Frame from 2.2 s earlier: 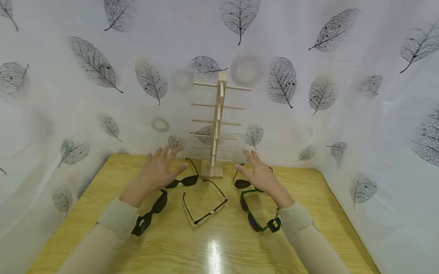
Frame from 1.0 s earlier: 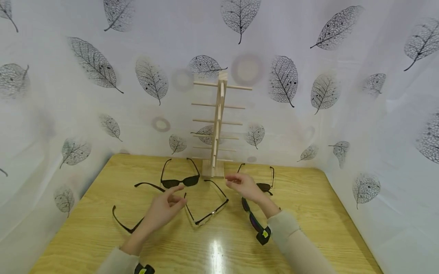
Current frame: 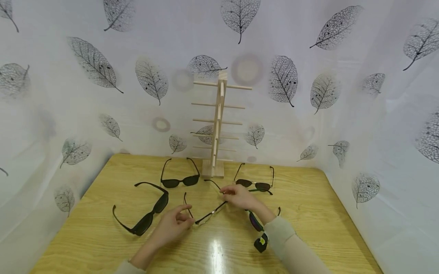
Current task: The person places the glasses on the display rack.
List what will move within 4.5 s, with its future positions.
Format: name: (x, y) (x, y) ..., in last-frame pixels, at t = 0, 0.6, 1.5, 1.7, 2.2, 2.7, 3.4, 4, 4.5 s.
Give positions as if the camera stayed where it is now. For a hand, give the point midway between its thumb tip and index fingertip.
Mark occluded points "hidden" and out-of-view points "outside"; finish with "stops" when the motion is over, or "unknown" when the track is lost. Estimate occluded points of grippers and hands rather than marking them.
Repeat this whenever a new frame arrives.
thin-framed clear eyeglasses: (213, 212) (213, 212) (211, 212) (212, 209) (214, 199) (214, 187) (213, 175) (213, 168) (213, 165)
left hand: (193, 214) (193, 214) (192, 207) (192, 205) (194, 192) (194, 176) (194, 164) (194, 157) (195, 153)
right hand: (221, 194) (221, 195) (226, 197) (227, 195) (230, 187) (232, 177) (232, 168) (230, 161) (230, 157)

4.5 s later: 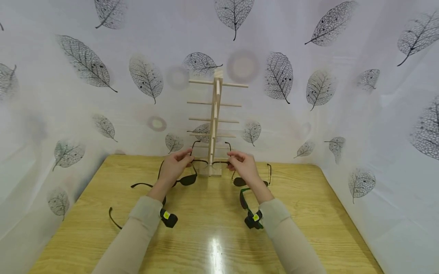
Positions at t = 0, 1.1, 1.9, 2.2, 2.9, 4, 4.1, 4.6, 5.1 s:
left hand: (192, 152) (193, 153) (193, 153) (193, 153) (193, 154) (181, 159) (178, 161) (162, 175) (144, 191)
right hand: (227, 156) (228, 156) (227, 155) (228, 155) (228, 155) (233, 158) (232, 160) (217, 166) (192, 177)

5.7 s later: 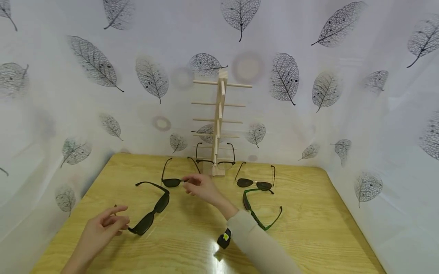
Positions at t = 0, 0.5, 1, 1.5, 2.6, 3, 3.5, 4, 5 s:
thick-framed black sunglasses: (154, 211) (154, 211) (154, 212) (153, 212) (152, 209) (152, 207) (153, 200) (159, 194) (181, 180)
left hand: (127, 211) (126, 225) (131, 225) (132, 227) (127, 223) (125, 216) (125, 204) (131, 196) (152, 176)
right hand: (182, 183) (172, 187) (165, 192) (164, 193) (162, 190) (163, 187) (168, 181) (176, 177) (200, 168)

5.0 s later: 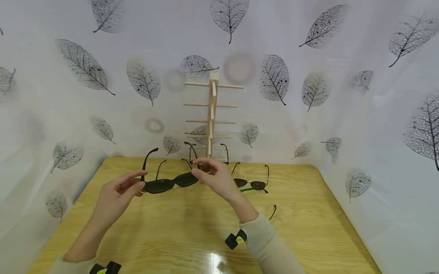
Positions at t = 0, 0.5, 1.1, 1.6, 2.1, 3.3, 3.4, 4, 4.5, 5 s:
thick-framed black sunglasses: (174, 181) (182, 176) (195, 170) (201, 166) (205, 161) (209, 150) stops
left hand: (145, 178) (156, 170) (169, 163) (176, 158) (182, 153) (188, 141) stops
right hand: (193, 168) (204, 164) (216, 161) (221, 158) (226, 154) (228, 144) stops

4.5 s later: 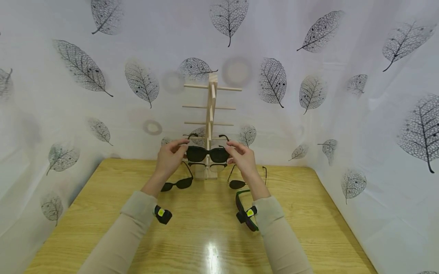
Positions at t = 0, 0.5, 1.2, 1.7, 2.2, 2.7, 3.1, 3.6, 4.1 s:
left hand: (188, 143) (188, 143) (187, 144) (187, 143) (180, 149) (166, 165) (156, 174) (152, 181) (152, 183)
right hand: (226, 145) (226, 145) (227, 145) (227, 145) (230, 153) (224, 170) (207, 179) (191, 183) (187, 183)

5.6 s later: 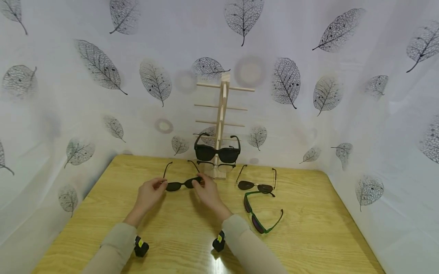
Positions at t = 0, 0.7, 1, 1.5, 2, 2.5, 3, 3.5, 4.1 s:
slim black oval sunglasses: (182, 183) (179, 187) (178, 188) (172, 188) (170, 183) (174, 174) (184, 166) (194, 159) (206, 156)
left hand: (166, 181) (162, 183) (159, 185) (153, 183) (149, 179) (150, 170) (160, 159) (170, 151) (184, 145)
right hand: (195, 177) (192, 180) (190, 180) (187, 179) (185, 173) (190, 165) (202, 157) (213, 151) (226, 148)

